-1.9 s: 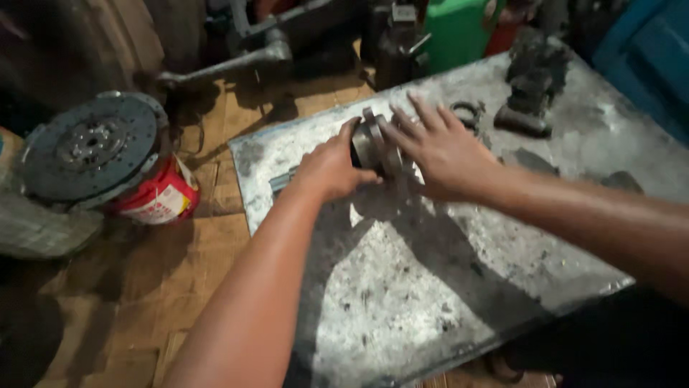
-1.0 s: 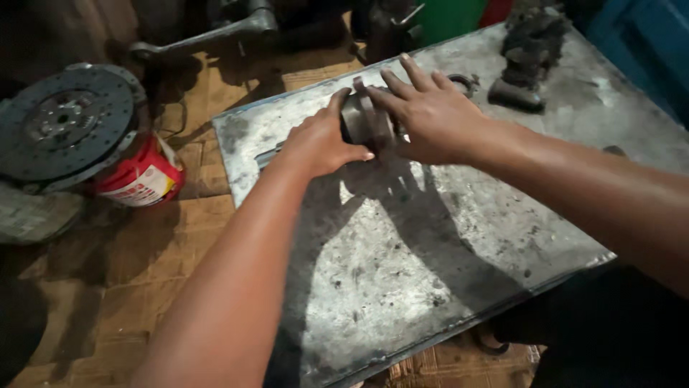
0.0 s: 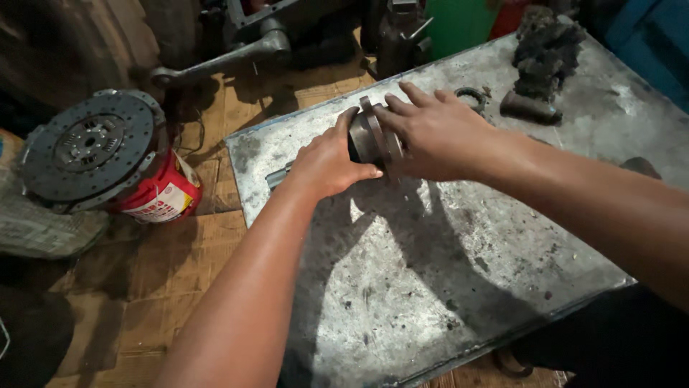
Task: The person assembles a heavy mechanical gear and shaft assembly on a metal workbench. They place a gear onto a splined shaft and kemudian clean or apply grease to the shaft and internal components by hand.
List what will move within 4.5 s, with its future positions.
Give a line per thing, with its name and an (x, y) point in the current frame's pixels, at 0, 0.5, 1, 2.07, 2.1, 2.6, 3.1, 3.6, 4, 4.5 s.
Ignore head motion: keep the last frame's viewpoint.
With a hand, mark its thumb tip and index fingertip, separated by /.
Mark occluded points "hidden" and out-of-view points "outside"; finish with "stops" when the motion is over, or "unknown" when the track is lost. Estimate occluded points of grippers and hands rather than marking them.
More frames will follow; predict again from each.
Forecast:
right hand: (389, 159)/(380, 104) (404, 160)/(383, 108) (390, 152)/(382, 101) (398, 168)/(382, 112) (398, 167)/(380, 109) (396, 158)/(377, 101) (385, 150)/(374, 103) (350, 142)/(371, 101) (353, 139)/(375, 100) (398, 138)/(380, 117)

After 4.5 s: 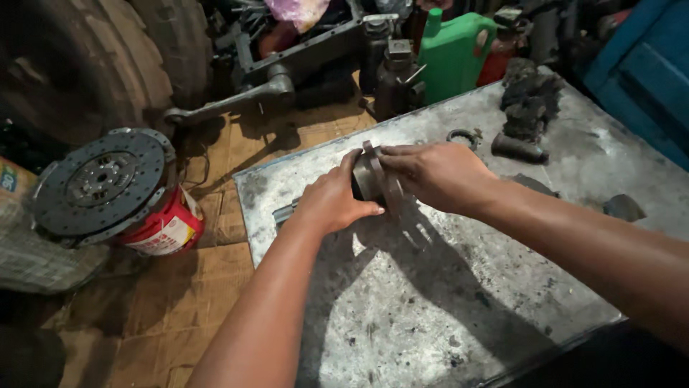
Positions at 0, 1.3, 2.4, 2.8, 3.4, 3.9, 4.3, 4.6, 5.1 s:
right hand: (398, 179)/(381, 160) (391, 214)/(373, 171) (390, 163)/(386, 150) (389, 165)/(382, 151) (391, 161)/(382, 149) (396, 211)/(379, 146) (399, 210)/(376, 141) (403, 212)/(373, 144) (398, 205)/(376, 145)

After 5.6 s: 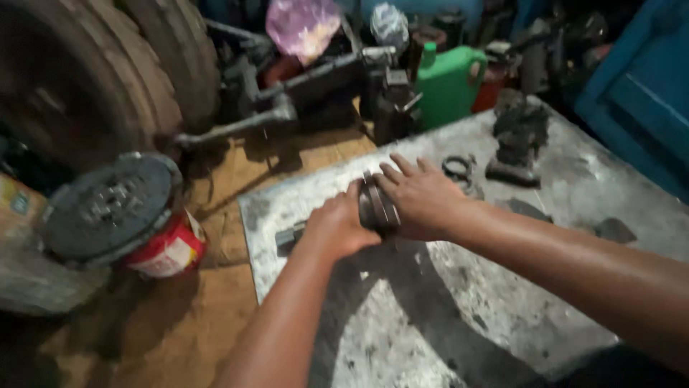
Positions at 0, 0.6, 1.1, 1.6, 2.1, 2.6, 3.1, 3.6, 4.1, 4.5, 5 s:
splined steel shaft with flanged hub: (377, 206) (384, 188) (382, 208) (380, 215) stops
left hand: (377, 243)/(358, 182) (380, 223)/(360, 159) (380, 248)/(361, 183) (378, 251)/(360, 188) (379, 254)/(358, 189) (382, 252)/(363, 187) (382, 254)/(363, 190) (380, 255)/(361, 190) (380, 255)/(356, 188) (382, 254)/(361, 191) (382, 254)/(362, 192)
right hand: (399, 234)/(382, 177) (402, 213)/(387, 158) (401, 232)/(384, 175) (403, 243)/(382, 185) (405, 243)/(387, 189) (406, 249)/(387, 190) (399, 248)/(386, 183) (395, 240)/(384, 185) (398, 242)/(388, 191) (398, 238)/(389, 189) (405, 248)/(390, 194)

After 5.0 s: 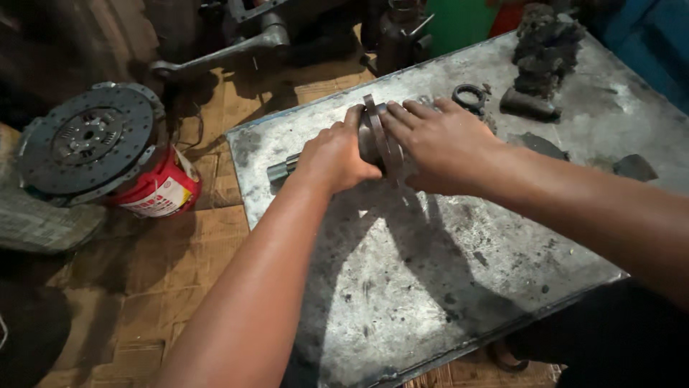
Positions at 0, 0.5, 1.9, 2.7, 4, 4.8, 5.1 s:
left hand: (377, 177)/(356, 110) (379, 176)/(356, 109) (375, 178)/(351, 109) (365, 96)/(358, 93) (452, 126)/(422, 120) (463, 121)/(401, 123) (465, 118)/(414, 114)
right hand: (402, 169)/(387, 109) (391, 153)/(381, 104) (392, 172)/(382, 106) (397, 168)/(384, 108) (394, 171)/(398, 136) (391, 163)/(388, 136) (390, 162)/(386, 131)

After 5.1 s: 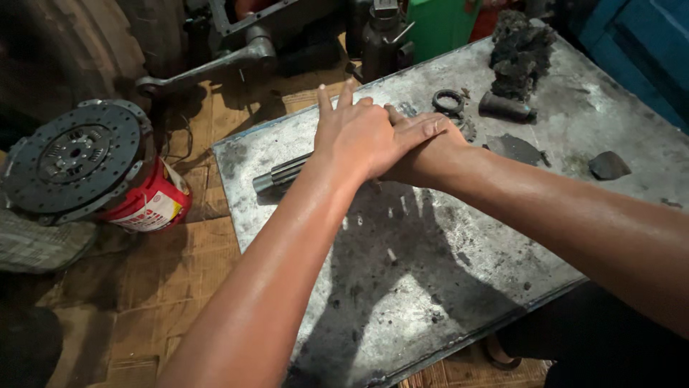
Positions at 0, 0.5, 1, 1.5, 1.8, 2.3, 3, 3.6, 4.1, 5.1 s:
left hand: (445, 125)/(397, 121) (399, 111)/(359, 105) (356, 183)/(326, 113) (359, 183)/(334, 115) (360, 182)/(334, 113) (361, 181)/(348, 91) (362, 179)/(337, 150) (361, 182)/(337, 146) (361, 178)/(339, 141) (360, 179)/(336, 141)
right hand: (375, 169)/(371, 138) (383, 170)/(375, 127) (370, 171)/(362, 118) (376, 174)/(366, 114) (378, 183)/(365, 110) (379, 194)/(366, 114) (378, 191)/(361, 106) (383, 189)/(367, 118) (379, 181)/(359, 108) (382, 182)/(359, 111)

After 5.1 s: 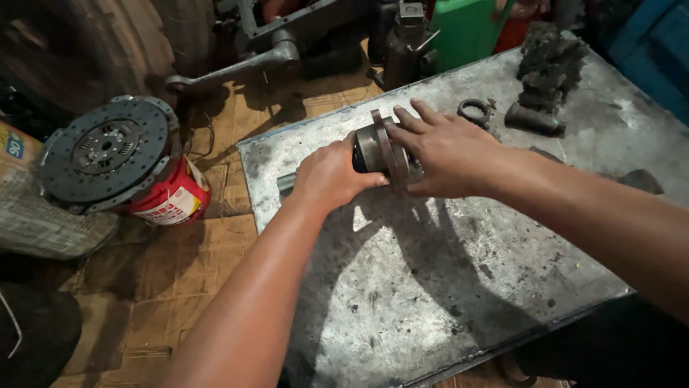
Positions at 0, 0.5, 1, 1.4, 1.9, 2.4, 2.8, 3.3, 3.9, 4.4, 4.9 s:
right hand: (408, 189)/(388, 116) (392, 168)/(390, 112) (389, 170)/(390, 113) (390, 170)/(389, 114) (398, 177)/(394, 123) (391, 169)/(390, 117) (401, 182)/(391, 119) (394, 176)/(386, 110) (394, 168)/(395, 118) (395, 175)/(392, 115) (393, 162)/(391, 111)

